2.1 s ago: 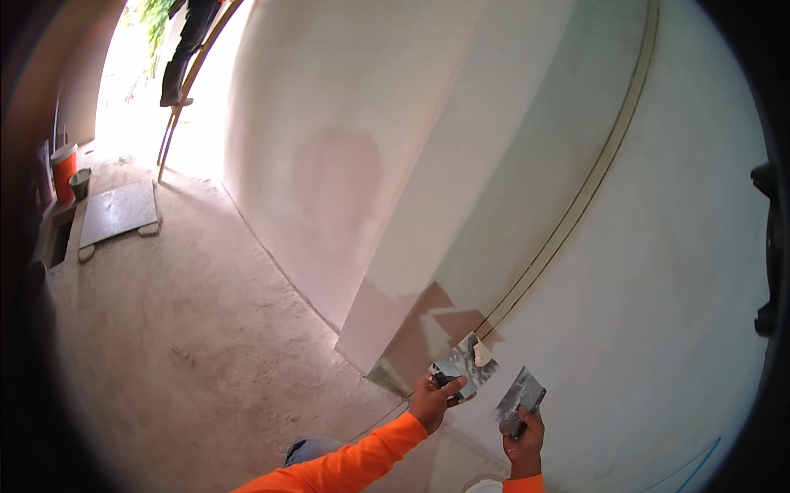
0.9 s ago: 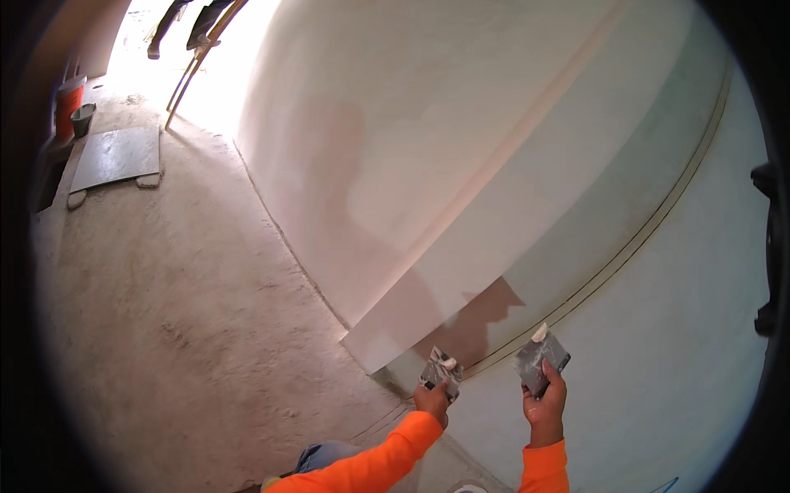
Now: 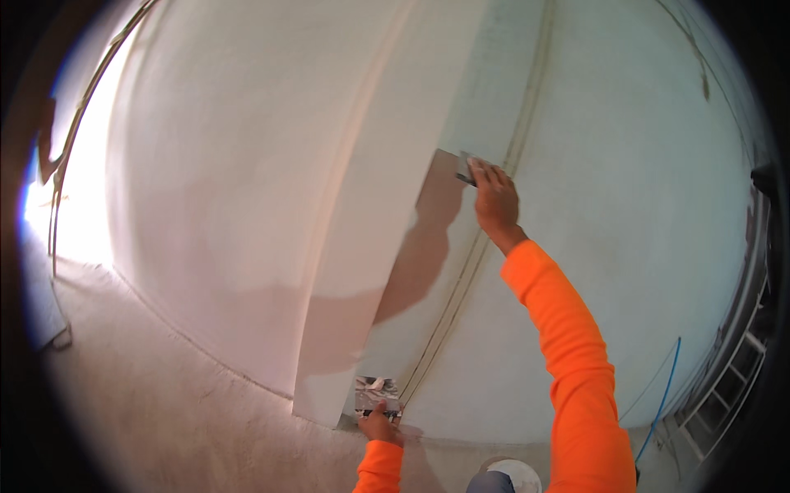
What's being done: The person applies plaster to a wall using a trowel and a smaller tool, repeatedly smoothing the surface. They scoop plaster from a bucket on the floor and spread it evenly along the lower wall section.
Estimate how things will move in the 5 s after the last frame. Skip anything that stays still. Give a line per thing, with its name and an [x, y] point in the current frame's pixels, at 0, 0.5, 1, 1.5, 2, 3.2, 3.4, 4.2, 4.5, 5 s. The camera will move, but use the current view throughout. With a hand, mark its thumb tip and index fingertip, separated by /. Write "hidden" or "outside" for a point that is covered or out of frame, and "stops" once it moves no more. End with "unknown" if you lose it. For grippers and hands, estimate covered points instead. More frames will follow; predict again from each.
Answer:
metal scraper with black grip: [472, 169] [442, 194] [445, 165] [437, 210] [421, 258] [470, 226] [464, 169] [427, 256] [411, 302] [439, 206]
right hand: [484, 184]/[474, 161] [449, 200]/[439, 183] [460, 173]/[448, 163] [441, 219]/[432, 206] [421, 269]/[416, 254] [484, 222]/[458, 214] [471, 186]/[456, 161] [427, 267]/[418, 247] [413, 303]/[405, 284] [436, 205]/[438, 211]

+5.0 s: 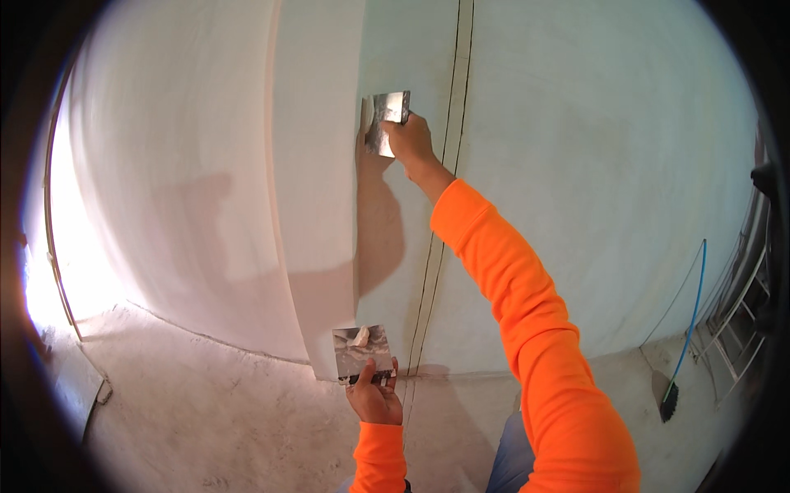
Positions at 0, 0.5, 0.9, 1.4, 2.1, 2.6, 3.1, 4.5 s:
metal scraper with black grip: [389, 122] [385, 128] [462, 103] [390, 159] [386, 209] [382, 138] [408, 108] [397, 248]
right hand: [384, 121]/[391, 127] [379, 135]/[384, 139] [453, 107]/[450, 101] [404, 166]/[380, 174] [394, 219]/[373, 200] [395, 141]/[378, 156] [429, 121]/[395, 112] [392, 258]/[379, 236]

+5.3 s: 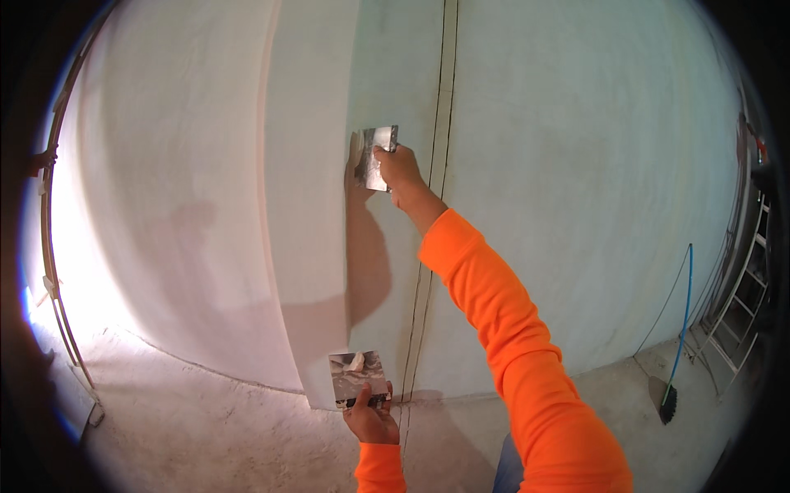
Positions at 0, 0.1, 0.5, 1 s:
metal scraper with black grip: [377, 157] [373, 159] [402, 261] [427, 341]
right hand: [377, 144]/[377, 153] [371, 151]/[374, 159] [408, 260]/[398, 253] [426, 346]/[419, 340]

